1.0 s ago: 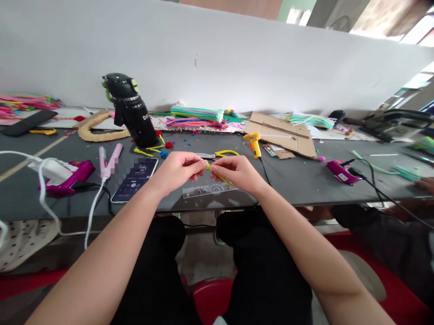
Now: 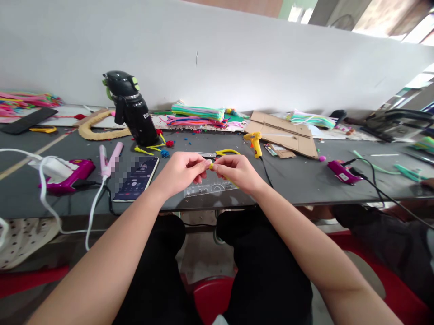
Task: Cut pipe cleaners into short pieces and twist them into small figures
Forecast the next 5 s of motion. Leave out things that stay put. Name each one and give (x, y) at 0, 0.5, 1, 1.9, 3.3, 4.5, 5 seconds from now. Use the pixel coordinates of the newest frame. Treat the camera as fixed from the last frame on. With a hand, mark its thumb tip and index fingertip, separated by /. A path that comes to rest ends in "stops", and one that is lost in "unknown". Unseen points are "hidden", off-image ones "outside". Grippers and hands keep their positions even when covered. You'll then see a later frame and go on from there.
short yellow pipe cleaner: (212, 168) (209, 167) (209, 161) (206, 157) (205, 160) hidden (212, 160)
left hand: (216, 164)/(208, 173) (212, 163)/(206, 171) (204, 151)/(203, 164) (210, 145)/(207, 152) (210, 143)/(208, 147) (214, 160)/(210, 169) (210, 161)/(211, 170)
right hand: (212, 168)/(213, 172) (211, 170)/(210, 173) (215, 165)/(216, 170) (203, 158)/(203, 165) (204, 163)/(203, 170) (213, 155)/(218, 166) (214, 156)/(210, 165)

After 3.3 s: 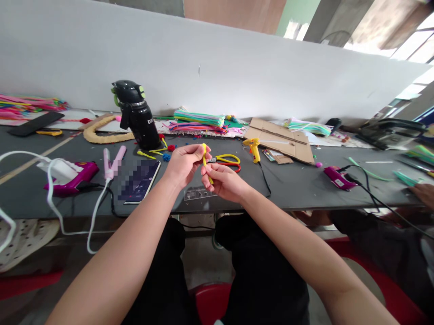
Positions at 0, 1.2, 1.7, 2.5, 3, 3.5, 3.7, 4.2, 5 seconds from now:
left hand: (211, 149)/(209, 152) (215, 164)/(210, 173) (210, 165)/(211, 174) (209, 162)/(208, 170) (204, 168)/(210, 170) (201, 166)/(210, 169) (200, 166)/(209, 169) (200, 166)/(210, 167) (210, 166)/(212, 171)
right hand: (205, 167)/(204, 174) (214, 159)/(217, 170) (214, 160)/(211, 169) (217, 158)/(216, 168) (214, 166)/(212, 167) (213, 166)/(212, 169) (213, 166)/(211, 168) (213, 165)/(211, 167) (216, 162)/(215, 165)

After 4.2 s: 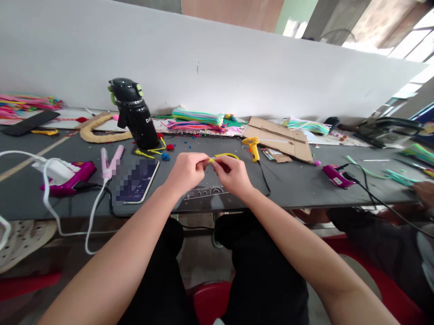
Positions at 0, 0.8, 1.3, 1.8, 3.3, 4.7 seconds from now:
left hand: (199, 165)/(210, 166) (210, 165)/(211, 170) (204, 166)/(208, 173) (202, 167)/(208, 173) (212, 165)/(210, 174) (223, 165)/(218, 172)
right hand: (212, 164)/(210, 166) (215, 161)/(214, 164) (213, 163)/(211, 166) (213, 163)/(211, 167) (218, 156)/(222, 165) (224, 149)/(220, 154)

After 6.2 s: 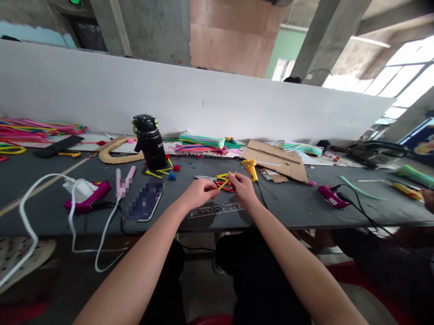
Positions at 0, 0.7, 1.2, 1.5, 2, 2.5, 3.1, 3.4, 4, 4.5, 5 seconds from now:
short yellow pipe cleaner: (223, 184) (210, 189) (205, 190) (200, 193) (199, 171) (219, 165) (216, 175) (216, 167) stops
pink mini hair straightener: (123, 185) (123, 185) (123, 185) (121, 181) (131, 160) (176, 167) (197, 170) (202, 171) stops
left hand: (221, 192)/(218, 196) (210, 189)/(210, 193) (149, 175)/(143, 174) (139, 184)/(118, 179) (134, 176)/(135, 176) (178, 182)/(181, 179) (195, 180)/(198, 179) (198, 180)/(201, 182) (199, 182)/(198, 187) stops
right hand: (229, 173)/(227, 180) (214, 180)/(215, 183) (209, 185)/(212, 185) (204, 187)/(205, 189) (207, 173)/(204, 178) (224, 165)/(226, 161) (215, 176)/(214, 180) (217, 169)/(216, 173) (213, 172)/(213, 176) (211, 174)/(213, 179) (214, 173)/(214, 180)

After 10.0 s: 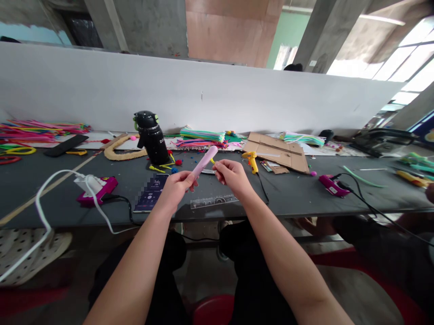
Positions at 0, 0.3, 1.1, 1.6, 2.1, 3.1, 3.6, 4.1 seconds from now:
short yellow pipe cleaner: (214, 162) (214, 162) (213, 161) (230, 157) (222, 161) (208, 163) stops
right hand: (215, 162)/(214, 171) (215, 162)/(215, 172) (214, 163)/(214, 171) (226, 155)/(228, 157) (222, 159)/(223, 159) (216, 161)/(216, 161) (215, 164)/(215, 162) (214, 166)/(214, 165)

